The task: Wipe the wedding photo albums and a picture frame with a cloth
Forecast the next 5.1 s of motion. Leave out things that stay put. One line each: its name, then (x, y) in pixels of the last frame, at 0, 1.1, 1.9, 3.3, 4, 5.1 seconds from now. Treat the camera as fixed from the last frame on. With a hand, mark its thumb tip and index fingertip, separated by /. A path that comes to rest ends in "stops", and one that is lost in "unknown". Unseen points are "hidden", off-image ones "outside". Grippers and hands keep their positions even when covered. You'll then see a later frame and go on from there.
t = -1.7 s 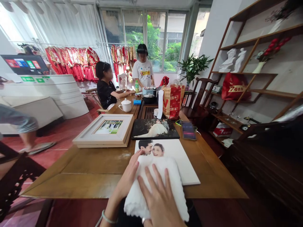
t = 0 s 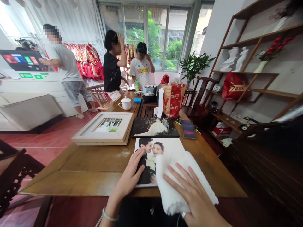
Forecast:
white cloth: (182, 182) (179, 161) (179, 184) (167, 147) (161, 161) (145, 144)
left hand: (144, 164)/(147, 150) (143, 164)/(147, 150) (143, 165)/(147, 150) (143, 164)/(147, 150) (139, 159)/(143, 148) (144, 166)/(146, 156)
right hand: (191, 211)/(163, 176) (189, 188)/(162, 164) (189, 209)/(158, 179) (166, 163)/(153, 145) (153, 178)/(146, 154) (142, 155)/(134, 143)

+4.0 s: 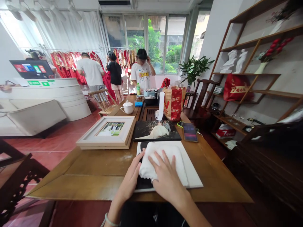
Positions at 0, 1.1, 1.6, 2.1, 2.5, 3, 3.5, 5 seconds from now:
white cloth: (162, 165) (146, 147) (176, 150) (179, 161) (176, 171) (200, 171) (203, 177) (220, 158)
white wedding photo plaque with yellow stand: (166, 165) (163, 164) (162, 164) (163, 164) (162, 165) (155, 174) (141, 177) (151, 177)
left hand: (141, 162)/(145, 151) (146, 169)/(148, 159) (146, 168)/(151, 162) (146, 169)/(152, 162) (146, 168)/(148, 157) (142, 174)/(127, 155) (121, 174)/(105, 153) (128, 173)/(127, 168)
right hand: (155, 181)/(148, 158) (144, 158)/(136, 147) (176, 167)/(163, 150) (180, 175)/(162, 157) (184, 194)/(159, 168) (213, 197)/(192, 174) (150, 197)/(136, 173) (220, 156)/(211, 153)

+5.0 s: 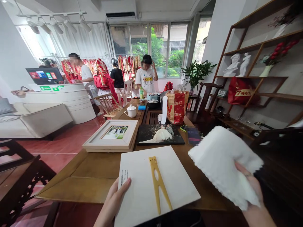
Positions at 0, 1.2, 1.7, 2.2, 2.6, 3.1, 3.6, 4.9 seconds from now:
white cloth: (226, 164) (198, 168) (192, 157) (198, 177) (189, 160) (196, 182) (181, 155) (182, 199)
white wedding photo plaque with yellow stand: (155, 182) (167, 173) (171, 173) (169, 173) stops
left hand: (133, 176)/(132, 171) (149, 168)/(143, 169) (156, 174)/(157, 161) (155, 174)/(156, 160) (155, 175)/(156, 161) (155, 174)/(156, 161) (155, 175)/(156, 161) (146, 167)/(151, 159)
right hand: (226, 162)/(216, 159) (204, 163)/(198, 161) (198, 168)/(185, 151) (205, 200)/(178, 173) (194, 175)/(176, 155) (206, 208)/(177, 177) (183, 168)/(168, 152) (196, 221)/(168, 202)

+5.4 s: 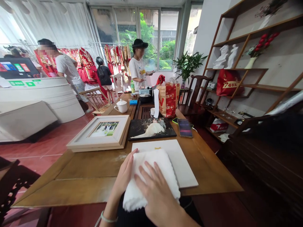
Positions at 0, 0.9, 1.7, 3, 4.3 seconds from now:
white cloth: (151, 178) (146, 147) (184, 167) (179, 158) (167, 159)
left hand: (132, 156)/(138, 150) (143, 164)/(145, 155) (141, 164)/(144, 155) stops
right hand: (144, 200)/(134, 178) (148, 155)/(135, 148) (193, 191)/(167, 166) (186, 174)/(166, 154) (170, 178)/(151, 157)

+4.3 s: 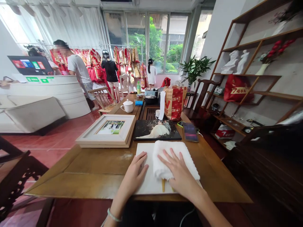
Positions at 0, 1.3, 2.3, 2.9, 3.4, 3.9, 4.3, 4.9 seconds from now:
white cloth: (174, 161) (177, 183) (165, 152) (158, 145) (190, 172) (181, 149) (198, 186) (182, 148)
left hand: (147, 165)/(149, 156) (142, 161)/(148, 155) (147, 168)/(150, 157) stops
right hand: (176, 180)/(158, 157) (182, 210)/(157, 178) (164, 165)/(153, 150) (158, 154)/(150, 144) (198, 198)/(173, 171) (182, 162)/(168, 146) (202, 206)/(177, 177) (185, 162)/(168, 146)

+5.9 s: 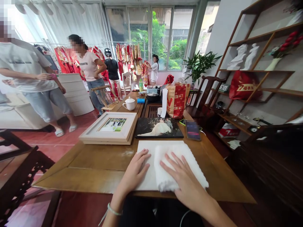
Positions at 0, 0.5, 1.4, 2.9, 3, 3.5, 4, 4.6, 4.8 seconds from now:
white cloth: (179, 166) (182, 151) (177, 149) (176, 154) (171, 149) (150, 144) (186, 161) (182, 144) (185, 152)
right hand: (182, 188)/(160, 163) (187, 168)/(168, 149) (177, 163)/(161, 147) (172, 166)/(162, 150) (166, 158)/(158, 145) (148, 153)/(141, 143) (191, 182)/(170, 159) (184, 157)/(170, 142) (189, 170)/(171, 151)

